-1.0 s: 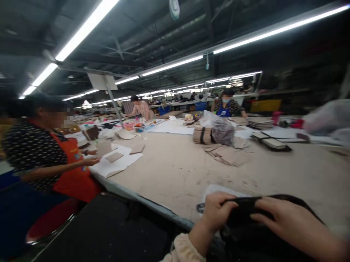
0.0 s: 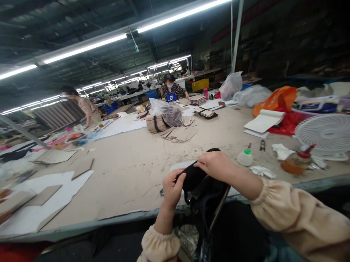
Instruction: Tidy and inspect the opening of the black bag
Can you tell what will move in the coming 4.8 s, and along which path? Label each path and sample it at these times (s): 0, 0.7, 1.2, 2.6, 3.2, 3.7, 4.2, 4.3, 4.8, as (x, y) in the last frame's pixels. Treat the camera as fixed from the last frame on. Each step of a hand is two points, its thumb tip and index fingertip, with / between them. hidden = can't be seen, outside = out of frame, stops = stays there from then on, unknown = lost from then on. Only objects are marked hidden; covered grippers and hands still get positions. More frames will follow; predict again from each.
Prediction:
black handbag: (206, 192) (205, 193) (206, 190) (214, 190) (210, 186) (209, 186) (207, 182) stops
left hand: (184, 174)/(186, 171) (188, 172)/(189, 170) (186, 169)/(187, 171) (192, 165)/(193, 167) (190, 164)/(191, 167) (190, 163)/(190, 166) (191, 161)/(189, 164) (190, 160)/(189, 163) (189, 159)/(189, 161)
right hand: (196, 163)/(203, 165) (197, 162)/(203, 165) (197, 163)/(203, 166) (207, 162)/(209, 163) (204, 157)/(208, 159) (203, 156)/(207, 158) (202, 154)/(202, 144) (202, 154)/(202, 147) (203, 155)/(201, 150)

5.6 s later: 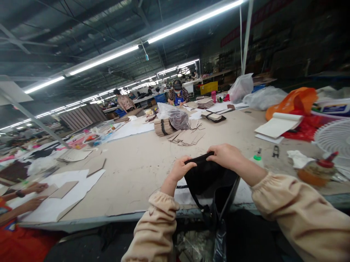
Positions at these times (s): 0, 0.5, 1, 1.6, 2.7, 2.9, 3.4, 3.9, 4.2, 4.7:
left hand: (195, 163)/(194, 163) (196, 161)/(196, 164) (196, 162)/(195, 164) (197, 163)/(194, 165) (196, 161)/(193, 163) (196, 161)/(193, 163) (196, 162)/(194, 165) (204, 156)/(203, 160) stops
right hand: (209, 157)/(208, 154) (208, 157)/(209, 155) (209, 156)/(210, 155) (209, 157)/(210, 155) (208, 156)/(208, 152) (208, 156)/(209, 153) (208, 155)/(209, 154) (213, 156)/(210, 150) (218, 153)/(216, 149) (217, 153)/(218, 153)

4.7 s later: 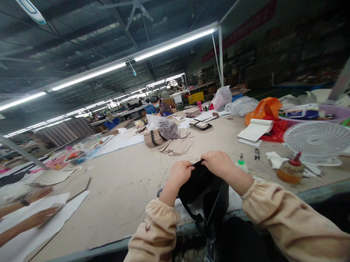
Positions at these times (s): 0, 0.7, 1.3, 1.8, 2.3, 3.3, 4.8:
black handbag: (203, 192) (207, 191) (207, 191) (207, 191) (208, 193) (212, 192) (198, 190)
left hand: (193, 168)/(191, 172) (200, 163)/(198, 165) (200, 162)/(198, 166) (200, 163)/(198, 166) (203, 159)/(201, 162) (205, 158)/(203, 158) (179, 177)/(174, 176)
right hand: (203, 162)/(204, 163) (210, 161)/(208, 154) (209, 159)/(209, 157) (208, 158)/(210, 159) (212, 160)/(212, 147) (216, 249)/(213, 237) (216, 176)/(212, 168)

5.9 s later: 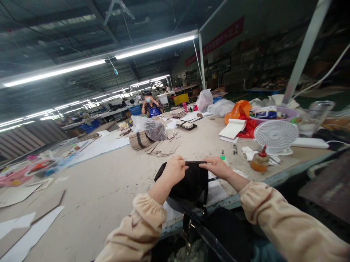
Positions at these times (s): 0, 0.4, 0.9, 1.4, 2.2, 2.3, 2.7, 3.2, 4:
left hand: (187, 167)/(185, 169) (187, 164)/(184, 166) (187, 163)/(183, 165) (186, 162)/(182, 164) (187, 162)/(182, 162) (186, 163)/(181, 164) (179, 164)/(176, 165) (186, 162)/(182, 163) (184, 165)/(180, 165)
right hand: (200, 165)/(199, 166) (200, 164)/(199, 165) (197, 165)/(195, 161) (195, 163)/(197, 165) (191, 163)/(192, 164) (190, 162)/(193, 165) (192, 162)/(197, 166) (198, 161)/(204, 165) (194, 163)/(199, 166)

